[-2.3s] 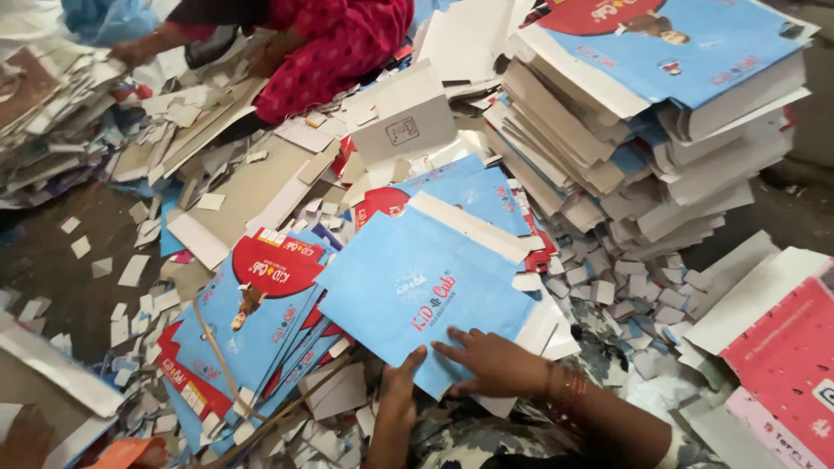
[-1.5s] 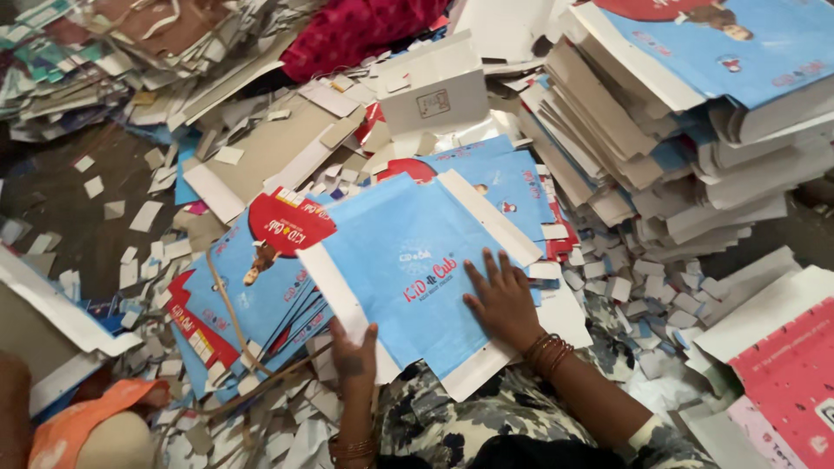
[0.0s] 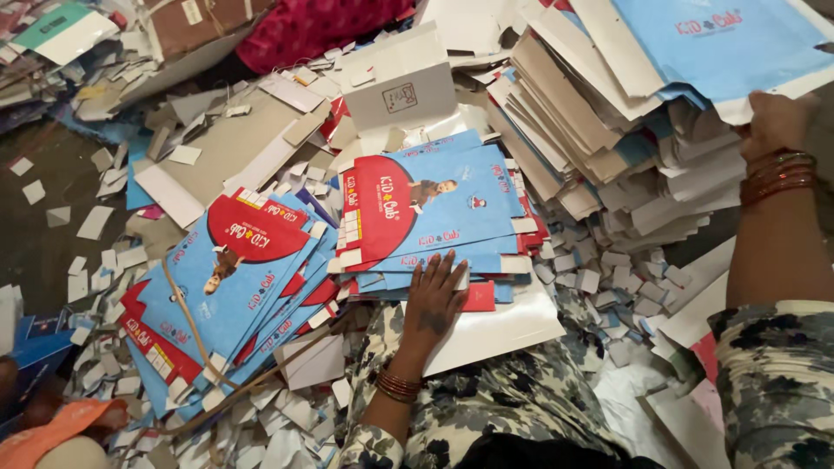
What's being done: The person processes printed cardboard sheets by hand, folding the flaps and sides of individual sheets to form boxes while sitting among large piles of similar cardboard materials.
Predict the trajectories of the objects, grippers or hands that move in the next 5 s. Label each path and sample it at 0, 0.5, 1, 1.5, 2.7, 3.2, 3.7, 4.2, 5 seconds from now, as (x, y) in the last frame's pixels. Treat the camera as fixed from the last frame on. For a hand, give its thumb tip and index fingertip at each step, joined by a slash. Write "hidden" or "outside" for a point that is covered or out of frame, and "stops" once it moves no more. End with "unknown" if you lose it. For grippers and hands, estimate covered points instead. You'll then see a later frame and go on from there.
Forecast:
light blue Kid Cub cardboard box sheet: (714, 33) (681, 89) stops
blue and red Kid Cub cardboard box sheet: (430, 202) (430, 202) (430, 202) (430, 202) (436, 211) (436, 214) (438, 208) (424, 258) (402, 273)
left hand: (466, 291)/(463, 262) (458, 299)/(472, 278) (440, 289)/(450, 267) (450, 294)/(448, 262) (423, 315)/(435, 292) (424, 317)/(434, 291) (424, 317)/(434, 290) (431, 307)/(430, 302) (457, 334)/(455, 324)
right hand: (737, 124)/(752, 111) (688, 116)/(716, 89) (465, 262)/(468, 237) (380, 413)/(374, 394) (456, 264)/(454, 245) (449, 262)/(451, 249) (450, 256)/(449, 250) (471, 299)/(467, 294) (461, 354)/(459, 356)

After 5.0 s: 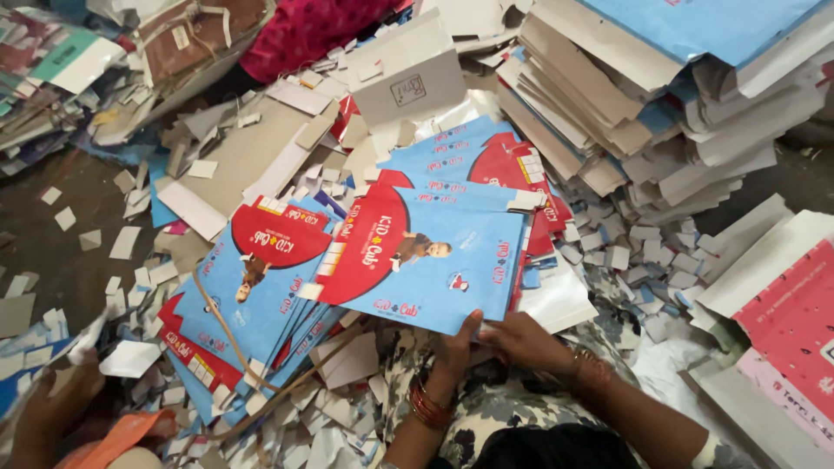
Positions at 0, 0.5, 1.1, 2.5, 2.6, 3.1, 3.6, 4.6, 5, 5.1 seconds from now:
blue and red Kid Cub cardboard box sheet: (417, 258) (386, 267) (392, 260) (366, 264) (357, 281) (445, 248) (439, 254) (386, 256) (372, 289) (383, 298)
left hand: (478, 315)/(475, 305) (453, 304)/(457, 323) (469, 329)/(471, 310) (437, 301)/(452, 316) (433, 305)/(447, 312) (366, 314)/(338, 292) (476, 331)/(475, 317) (439, 304)/(447, 318) (420, 342)/(418, 326) (419, 367)/(431, 340)
right hand: (483, 335)/(481, 337) (493, 291)/(499, 291) (507, 263)/(494, 265) (465, 371)/(464, 367) (468, 349)/(461, 336) (571, 244)/(535, 244) (501, 288)/(491, 280) (472, 391)/(470, 383) (502, 279)/(511, 234) (493, 285)/(498, 251)

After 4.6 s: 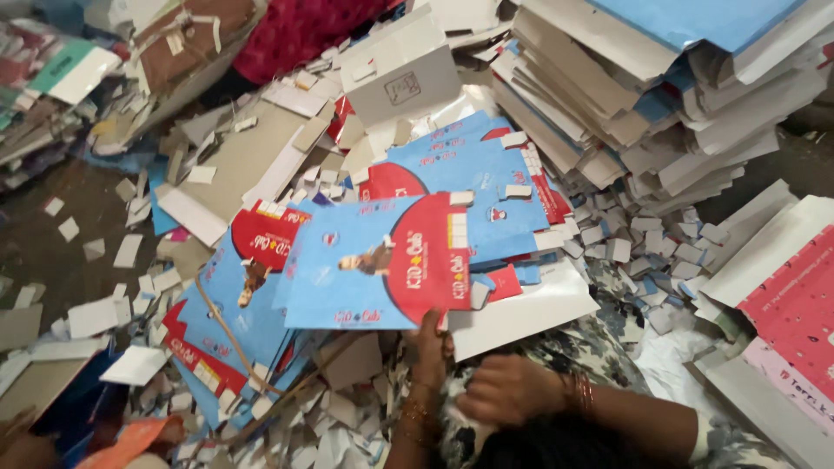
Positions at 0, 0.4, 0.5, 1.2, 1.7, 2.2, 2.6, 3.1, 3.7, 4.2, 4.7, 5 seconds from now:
blue and red Kid Cub cardboard box sheet: (380, 263) (367, 298) (379, 306) (393, 279) (380, 279) (391, 287) (400, 287) (418, 275) (444, 280) (452, 282) (400, 272) (402, 268)
left hand: (436, 309)/(445, 322) (417, 348)/(415, 332) (416, 375)/(429, 347) (457, 316)/(465, 331) (440, 314)/(456, 334) (420, 351)/(409, 313) (411, 362)/(399, 338) (367, 340)/(358, 336) (332, 337)/(335, 319) (367, 336)/(360, 321) (317, 329)/(309, 310) (333, 329)/(331, 309)
right hand: (472, 396)/(469, 389) (498, 282)/(505, 237) (489, 288)/(492, 254) (464, 343)/(467, 351) (508, 350)/(505, 343) (489, 300)/(457, 293) (482, 302)/(483, 301) (509, 272)/(497, 261) (562, 231)/(519, 228) (548, 264)/(548, 238) (561, 277)/(522, 270) (534, 263)/(516, 266)

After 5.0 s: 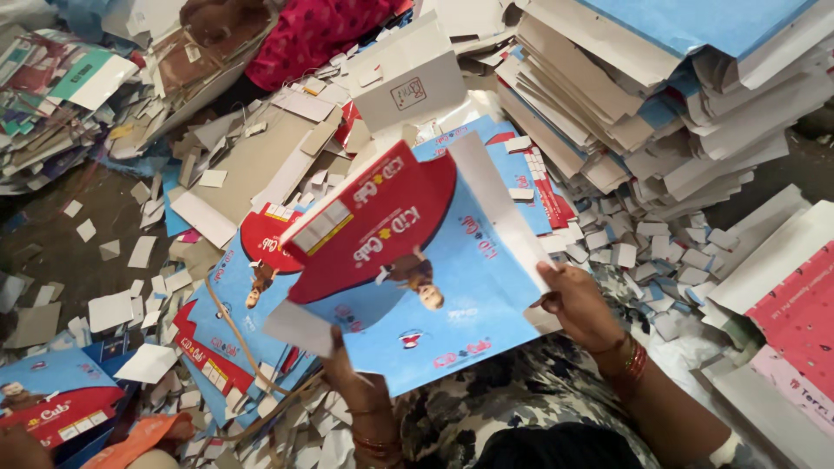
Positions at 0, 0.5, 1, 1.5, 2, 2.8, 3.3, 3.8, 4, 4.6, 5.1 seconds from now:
blue and red Kid Cub cardboard box sheet: (410, 267) (426, 235) (425, 223) (447, 290) outside outside outside stops
left hand: (344, 327)/(342, 307) (375, 328)/(368, 323) (368, 332)/(358, 315) (299, 348)/(298, 320) (356, 345)/(351, 345) (372, 414)/(391, 399) (129, 442)/(115, 399) outside (236, 413)/(222, 388) (346, 350)/(332, 340) (402, 325)/(388, 326)
right hand: (543, 264)/(526, 267) (562, 265)/(527, 263) (527, 293)/(536, 267) (587, 313)/(572, 297) (726, 74)/(731, 47) (671, 63)/(709, 21) (565, 118)/(570, 103) (463, 261)/(456, 235) stops

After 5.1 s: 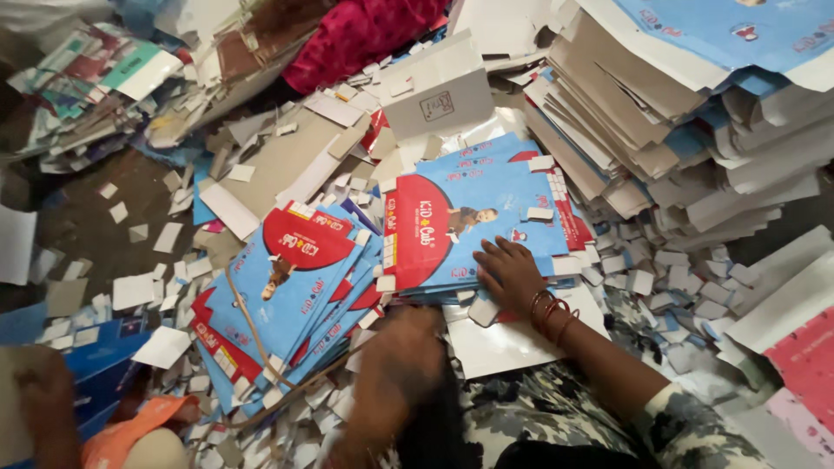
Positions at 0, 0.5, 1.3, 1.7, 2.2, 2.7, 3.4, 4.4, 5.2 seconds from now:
blue and red Kid Cub cardboard box sheet: (472, 227) (472, 227) (478, 238) (481, 246) (483, 243) (451, 246) (468, 232) (426, 253) (464, 220)
left hand: (418, 331)/(404, 331) (498, 286)/(499, 277) (581, 363)/(621, 364) (556, 336)/(575, 302) (467, 315)/(458, 280) (500, 306)/(509, 321) (498, 291)/(497, 289) (427, 302)/(438, 305) (507, 291)/(505, 294)
right hand: (482, 273)/(478, 253) (426, 364)/(394, 348) (475, 300)/(475, 263) (497, 301)/(483, 279) (573, 317)/(582, 284) (507, 315)/(513, 316) (499, 321)/(509, 335) (528, 286)/(526, 253) (499, 314)/(503, 323)

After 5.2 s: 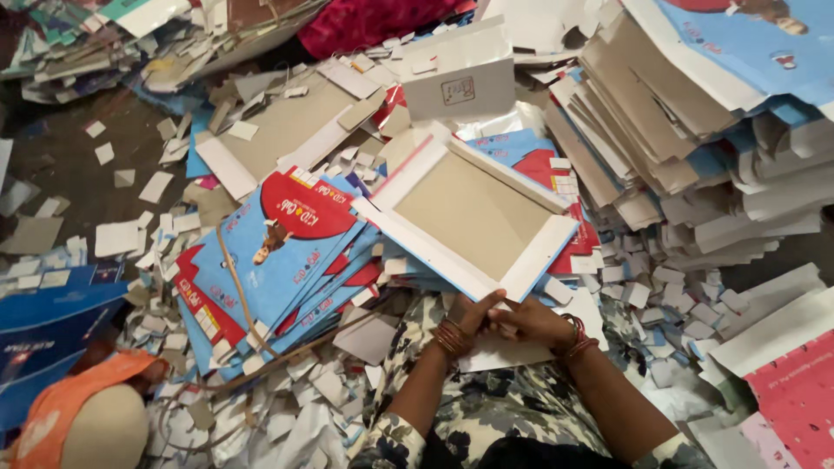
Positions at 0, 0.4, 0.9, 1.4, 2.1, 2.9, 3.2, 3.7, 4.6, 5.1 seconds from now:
blue and red Kid Cub cardboard box sheet: (469, 215) (466, 217) (410, 231) (453, 237) (573, 291) (449, 205) (462, 228) (458, 244) (496, 234) (436, 250)
left hand: (503, 289)/(499, 293) (495, 290)/(491, 299) (462, 280)/(463, 289) (468, 309)/(495, 324) (433, 280)/(396, 246) (487, 316)/(497, 300) (486, 326)/(500, 315) (487, 317)/(498, 310) (482, 304)/(488, 326) (476, 305)/(481, 321)
right hand: (492, 311)/(494, 321) (492, 315)/(486, 316) (512, 330)/(512, 329) (555, 279)/(552, 270) (666, 274)/(643, 249) (510, 299)/(494, 287) (503, 302)/(498, 298) (515, 306)/(505, 304) (497, 311)/(496, 317) (485, 336)/(487, 337)

